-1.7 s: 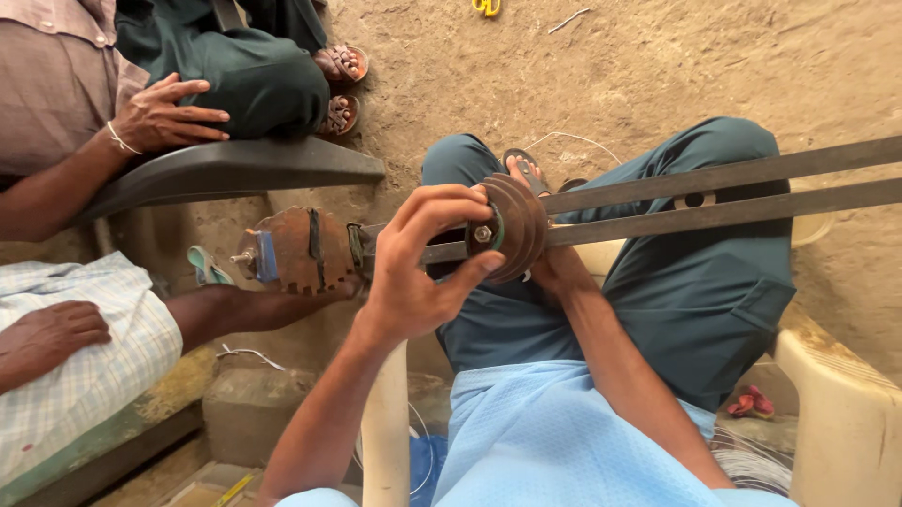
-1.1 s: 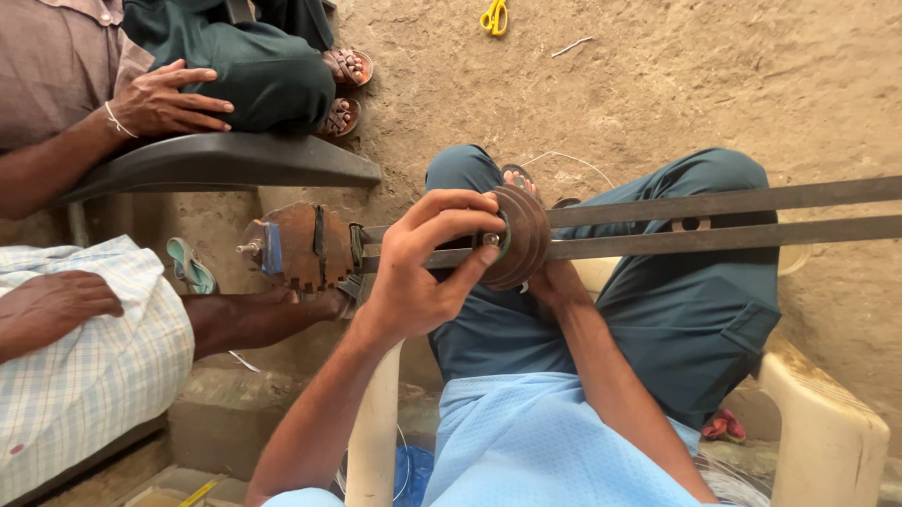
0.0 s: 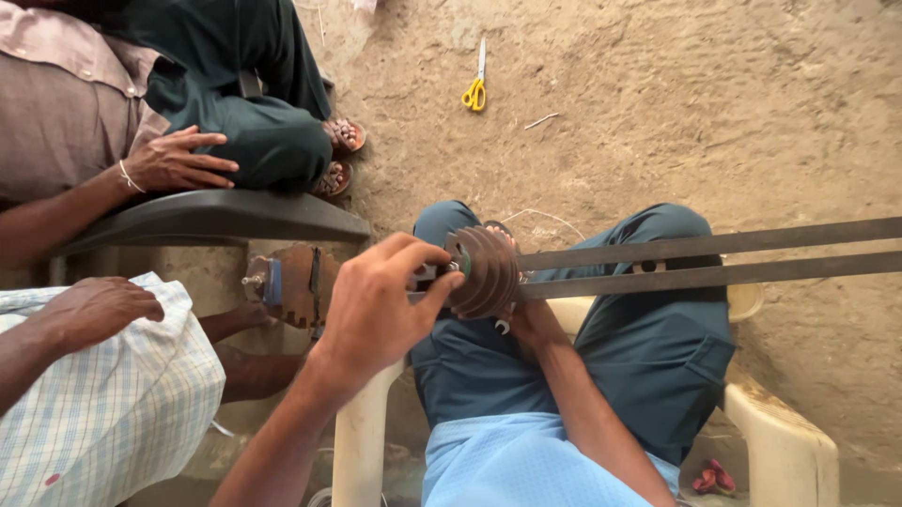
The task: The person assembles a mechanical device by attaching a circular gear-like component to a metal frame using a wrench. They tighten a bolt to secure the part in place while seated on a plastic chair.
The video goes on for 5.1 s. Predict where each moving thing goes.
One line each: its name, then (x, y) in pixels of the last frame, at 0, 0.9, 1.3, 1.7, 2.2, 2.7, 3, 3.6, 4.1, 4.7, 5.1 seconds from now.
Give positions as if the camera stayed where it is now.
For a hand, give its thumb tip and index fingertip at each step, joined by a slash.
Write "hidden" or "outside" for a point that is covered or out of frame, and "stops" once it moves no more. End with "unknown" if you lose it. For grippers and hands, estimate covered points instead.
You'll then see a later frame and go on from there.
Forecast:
brown stepped gear-like disc stack: (482, 272) (487, 277) (476, 272) (464, 276) (470, 281) (476, 283) (481, 288) (486, 275) (480, 269) (481, 278) (486, 266)
small steel wrench: (503, 325) (498, 328) (497, 328) (484, 326) (494, 332) (504, 328) (512, 333) (513, 329) (499, 325) (491, 327) (499, 312)
left hand: (457, 278)/(446, 261) (453, 294)/(460, 271) (457, 273)/(440, 271) (441, 286)/(434, 275) (440, 297)/(441, 280) (445, 305)/(444, 291) (434, 308)/(445, 290) (430, 300)/(443, 284) (427, 291)/(442, 270) (437, 306)/(451, 286) (445, 291)/(449, 279)
right hand: (522, 268)/(501, 275) (517, 263)/(494, 278) (515, 267)/(490, 269) (505, 268)/(479, 269) (515, 265)/(485, 256) (505, 273)/(487, 254) (510, 278)/(501, 286) (513, 278)/(499, 277) (505, 276)/(492, 278) (497, 276)/(480, 282) (505, 278)/(494, 264)

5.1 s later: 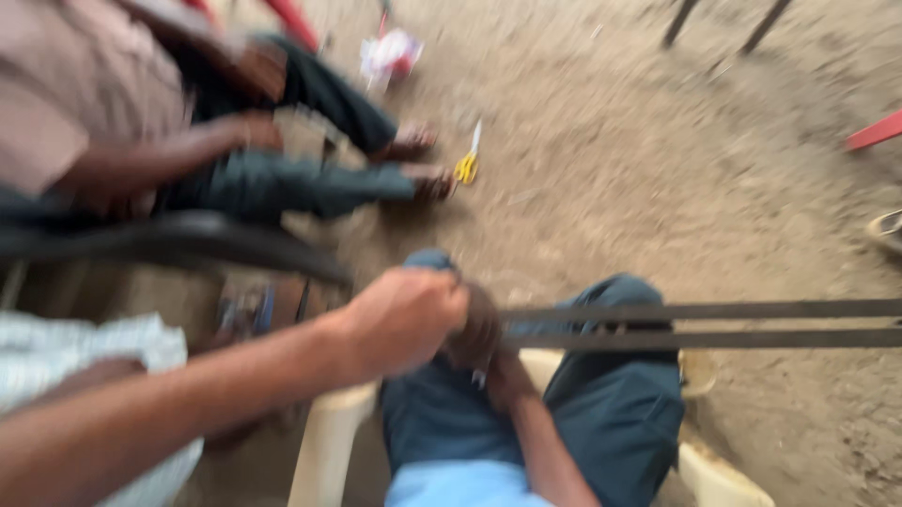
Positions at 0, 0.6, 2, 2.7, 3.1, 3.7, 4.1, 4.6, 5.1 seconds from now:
long twin-rail metal frame: (564, 328) (557, 322) (562, 313) (563, 325) (550, 318) (516, 336) (512, 337) (512, 336) (532, 342)
brown stepped gear-like disc stack: (475, 325) (484, 313) (476, 308) (485, 321) (506, 306) (492, 313) (447, 322) (434, 312) (432, 326)
small steel wrench: (479, 377) (489, 377) (489, 370) (487, 378) (499, 394) (576, 313) (563, 317) (585, 319) hidden
left hand: (440, 334)/(445, 324) (434, 327)/(439, 315) (437, 314)/(445, 301) (456, 318)/(465, 301) (491, 342)/(473, 275) (503, 349)/(470, 266) (463, 367)/(427, 267) (456, 356)/(417, 259) (452, 361)/(420, 283)
right hand: (489, 344)/(480, 330) (498, 321)/(486, 333) (496, 317)/(484, 328) (495, 329)/(481, 329) (508, 331)/(494, 344) (546, 334)/(562, 308) (554, 361)/(561, 306) (577, 358)/(581, 306) (727, 301)/(742, 282)

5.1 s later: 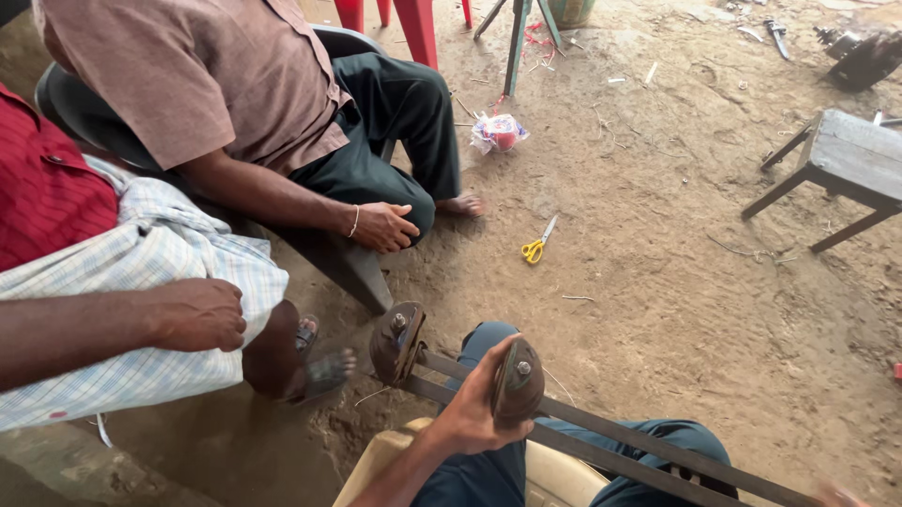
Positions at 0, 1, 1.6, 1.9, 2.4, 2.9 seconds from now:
long twin-rail metal frame: (578, 434) (591, 453) (616, 440) (620, 437) (611, 435) (611, 416)
brown stepped gear-like disc stack: (517, 383) (537, 404) (534, 390) (539, 387) (545, 387) (536, 363)
left hand: (528, 426)/(519, 337) (546, 446)/(537, 356) (546, 430)/(531, 343) (549, 433)/(530, 346) (558, 437)/(534, 340) (554, 415)/(529, 318)
right hand: (769, 473)/(787, 461) (863, 435)/(854, 430) outside (822, 498)/(854, 488) (564, 438)/(572, 403) (558, 422)/(567, 385)

